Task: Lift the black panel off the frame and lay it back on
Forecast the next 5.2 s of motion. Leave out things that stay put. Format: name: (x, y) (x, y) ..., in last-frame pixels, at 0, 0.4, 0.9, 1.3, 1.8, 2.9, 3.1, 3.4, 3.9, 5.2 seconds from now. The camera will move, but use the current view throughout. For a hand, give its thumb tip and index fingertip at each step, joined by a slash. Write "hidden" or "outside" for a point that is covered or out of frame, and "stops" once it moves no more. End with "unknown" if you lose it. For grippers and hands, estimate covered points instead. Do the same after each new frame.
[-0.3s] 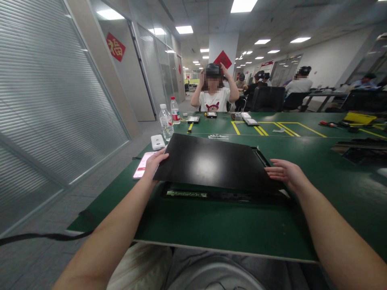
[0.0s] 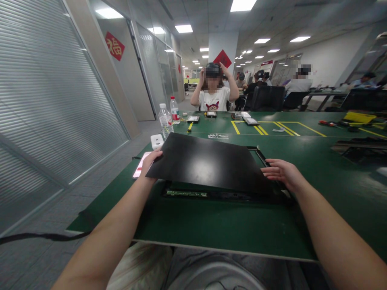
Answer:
flat black panel: (209, 161) (216, 162) (218, 165) (217, 163) (220, 164) stops
left hand: (164, 152)/(166, 146) (174, 156)/(174, 150) (179, 158)/(178, 155) (176, 159)/(176, 153) (179, 161)/(178, 155) stops
right hand: (268, 165)/(266, 162) (272, 165)/(272, 161) (273, 165)/(272, 163) (272, 165)/(271, 163) (274, 165)/(273, 164) (268, 169)/(267, 168) stops

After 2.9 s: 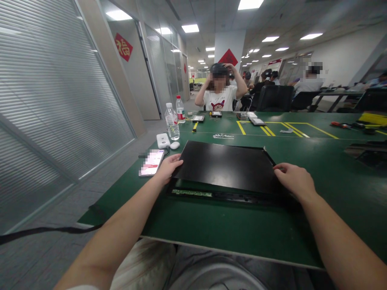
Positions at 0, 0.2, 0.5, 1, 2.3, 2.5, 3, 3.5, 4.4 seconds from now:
left hand: (186, 162)/(184, 156) (187, 162)/(184, 156) (186, 162)/(184, 156) (186, 163)/(184, 156) (184, 161)/(182, 155) (184, 162)/(183, 155) (186, 163)/(187, 154) (189, 166)/(186, 163) (187, 169)/(185, 165)
right hand: (275, 171)/(274, 171) (276, 171)/(274, 171) (277, 171)/(275, 170) (278, 170)/(275, 170) (275, 175)/(273, 173) (277, 176)/(273, 173) (276, 177)/(272, 173) (281, 180)/(273, 172) (282, 180)/(273, 172)

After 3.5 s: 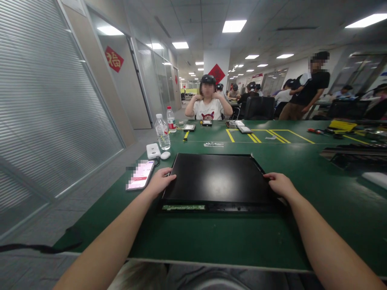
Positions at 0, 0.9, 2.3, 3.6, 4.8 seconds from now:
left hand: (179, 176)/(177, 173) (179, 180)/(176, 176) (174, 203)/(183, 179) (168, 180)/(175, 178) (169, 179)/(172, 176)

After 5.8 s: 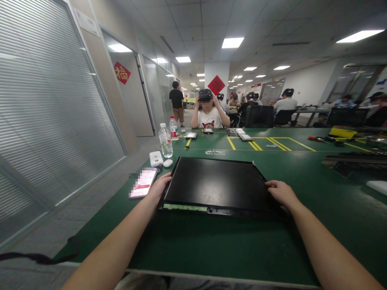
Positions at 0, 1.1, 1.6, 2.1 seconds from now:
left hand: (175, 177)/(172, 172) (175, 179)/(178, 175) (183, 180)/(178, 178) (181, 176)/(177, 172)
right hand: (269, 190)/(263, 186) (268, 192)/(261, 186) (267, 192)/(260, 186) (263, 181)/(261, 180)

